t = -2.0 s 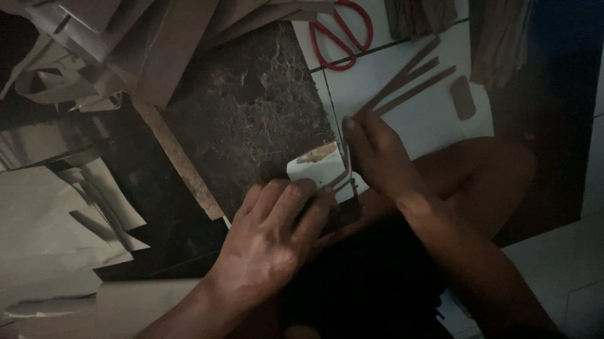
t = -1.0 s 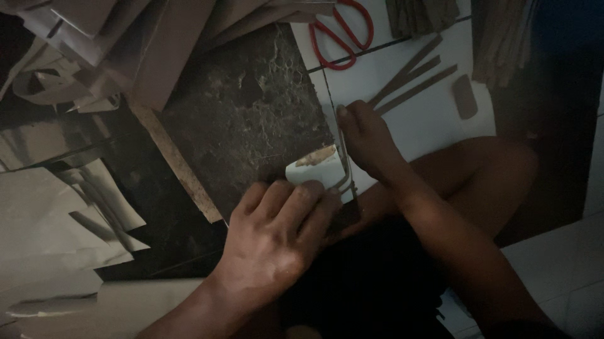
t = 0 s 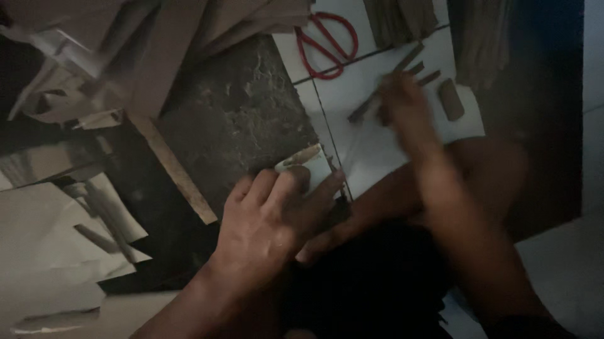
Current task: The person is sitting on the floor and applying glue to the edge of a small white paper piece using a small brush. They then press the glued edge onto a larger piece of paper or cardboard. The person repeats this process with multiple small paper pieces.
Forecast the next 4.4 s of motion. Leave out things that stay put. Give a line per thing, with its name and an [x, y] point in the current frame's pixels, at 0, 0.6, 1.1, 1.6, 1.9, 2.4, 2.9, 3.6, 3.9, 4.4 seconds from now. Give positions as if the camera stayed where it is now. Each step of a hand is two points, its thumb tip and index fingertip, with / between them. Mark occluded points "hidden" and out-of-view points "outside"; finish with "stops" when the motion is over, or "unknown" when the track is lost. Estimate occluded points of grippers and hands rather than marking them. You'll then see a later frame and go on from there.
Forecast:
narrow brown folded strip: [361, 135] [400, 88] [390, 90] stops
narrow brown strip with white backing: hidden hidden hidden [273, 215] [267, 210] [265, 212] [290, 216] [335, 187] [344, 182] [349, 176]
left hand: [313, 215]/[336, 177] [182, 13]/outside [277, 251]/[283, 193] [316, 215]/[327, 175] [311, 210]/[321, 184] [305, 226]/[324, 195] [338, 229]/[327, 201] [320, 223]/[328, 200] stops
right hand: [386, 85]/[381, 89] [455, 76]/[444, 69] [421, 111]/[414, 104] [356, 181]/[345, 163] [360, 183]/[346, 169] [372, 188]/[354, 175] [350, 163]/[347, 170] [355, 145]/[351, 156] [357, 133]/[355, 142] [365, 119]/[361, 123]

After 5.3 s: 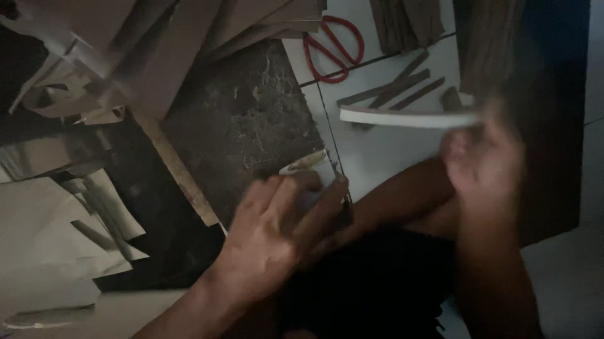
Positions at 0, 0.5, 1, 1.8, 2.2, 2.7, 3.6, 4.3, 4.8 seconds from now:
narrow brown strip with white backing: [411, 119] [317, 199] [266, 200] [279, 214] [281, 217] [287, 216] [332, 194] [335, 192] [333, 184]
left hand: [332, 224]/[346, 177] [312, 214]/[316, 176] [308, 215]/[325, 179] [346, 229]/[329, 190] [342, 225]/[326, 192] [314, 216]/[326, 195] [314, 212]/[324, 194] [315, 215]/[327, 198] [316, 218]/[328, 197]
right hand: [491, 105]/[477, 112] [353, 242]/[351, 228] [364, 180]/[343, 168] [361, 163]/[352, 167] [347, 159]/[342, 169] [346, 157]/[340, 168] [343, 143]/[340, 155] [340, 136]/[337, 146] [341, 131]/[340, 143]

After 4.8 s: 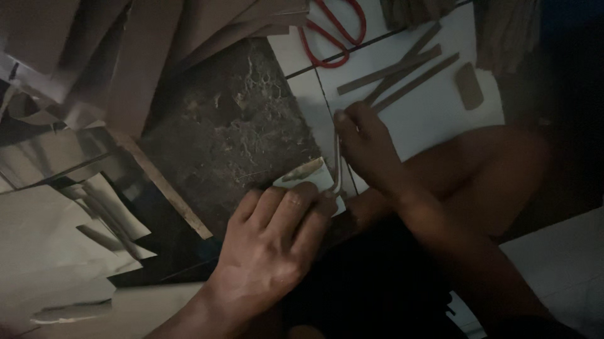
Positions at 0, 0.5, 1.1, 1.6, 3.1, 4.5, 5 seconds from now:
narrow brown strip with white backing: [338, 171] [336, 164] [333, 154] [411, 80] stops
left hand: [314, 220]/[325, 198] [317, 219]/[324, 201] [324, 226]/[329, 199] [289, 233]/[310, 206] [238, 198]/[240, 165] [268, 241]/[267, 205] [276, 263]/[275, 218]
right hand: [340, 115]/[341, 127] [339, 113]/[342, 124] [348, 102]/[347, 115] [472, 91]/[465, 101] outside [311, 205]/[291, 186] [321, 199]/[304, 197]

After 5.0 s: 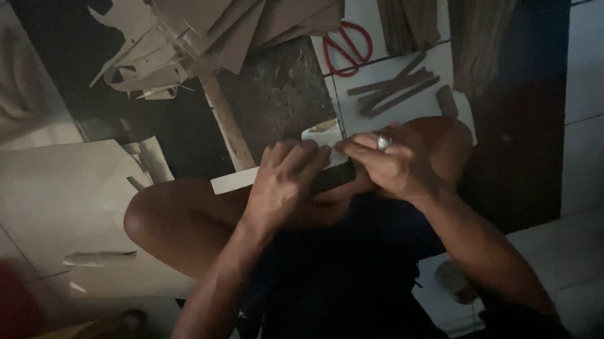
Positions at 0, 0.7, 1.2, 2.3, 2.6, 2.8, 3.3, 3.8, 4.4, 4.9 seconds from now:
narrow brown strip with white backing: [277, 169] [290, 179] [301, 173] [343, 151] [339, 151] [339, 152] [337, 151] [337, 145] [375, 123] [341, 168]
left hand: [321, 187]/[326, 152] [338, 184]/[334, 152] [321, 169]/[337, 149] [326, 171]/[339, 152] [327, 169]/[336, 155] [331, 168]/[338, 158] [335, 167]/[339, 158] [337, 169]/[342, 160] [340, 173]/[356, 158] [337, 152]/[344, 143]
right hand: [352, 149]/[342, 145] [342, 135]/[344, 137] [350, 129]/[345, 134] [345, 111]/[344, 119] [340, 111]/[338, 123] [340, 112]/[336, 123] [335, 109]/[334, 119] [335, 107]/[335, 118] [406, 74]/[404, 79] [329, 267]/[341, 257]

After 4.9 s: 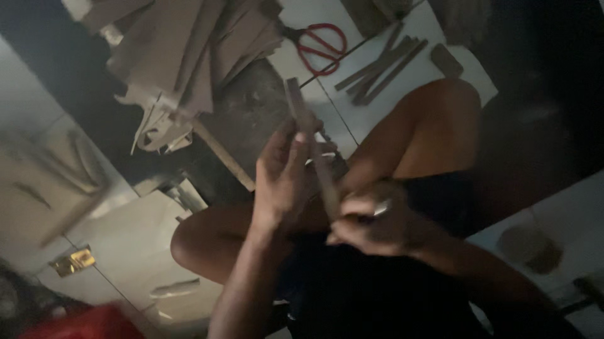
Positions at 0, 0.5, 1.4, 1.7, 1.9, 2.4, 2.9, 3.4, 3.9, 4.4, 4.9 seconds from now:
narrow brown strip with white backing: [313, 151] [263, 175] [257, 179] [256, 177] [270, 184] [280, 184] [288, 181] [316, 158] [322, 156] stops
left hand: [302, 138]/[314, 128] [289, 182]/[286, 152] [293, 176]/[298, 157] [309, 189]/[296, 158] [312, 185]/[302, 155] [317, 177]/[308, 155] [303, 173]/[311, 157] [305, 171]/[313, 156] stops
right hand: [331, 240]/[338, 229] [322, 152]/[307, 140] [313, 152]/[313, 154] [318, 166]/[310, 151] [331, 135]/[326, 129] [318, 136]/[321, 144] [324, 138]/[325, 146] [323, 133]/[325, 144] [323, 126]/[327, 140] [321, 125]/[326, 137] [320, 123]/[326, 134]

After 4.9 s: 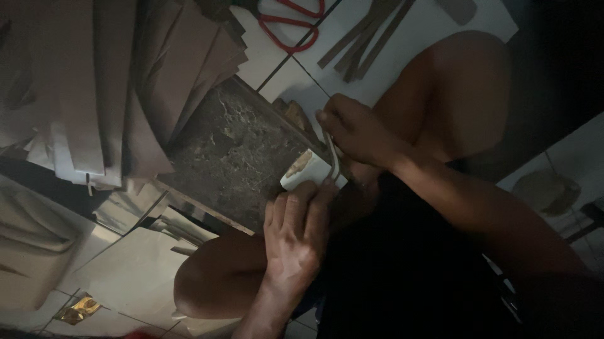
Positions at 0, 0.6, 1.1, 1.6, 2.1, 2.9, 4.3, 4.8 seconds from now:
narrow brown strip with white backing: [335, 165] [333, 162] [331, 155] [328, 146] [342, 110] [431, 228] [385, 13] [374, 32]
left hand: [320, 201]/[327, 183] [322, 200]/[329, 183] [324, 204]/[332, 183] [331, 202]/[334, 187] [340, 204]/[344, 192] [426, 287]/[423, 255] [170, 218]/[143, 207] [105, 138]/[53, 121]
right hand: [320, 113]/[328, 121] [314, 108]/[323, 115] [313, 103]/[324, 110] [319, 95]/[326, 102] [361, 25]/[366, 25] [510, 272]/[505, 264] outside outside

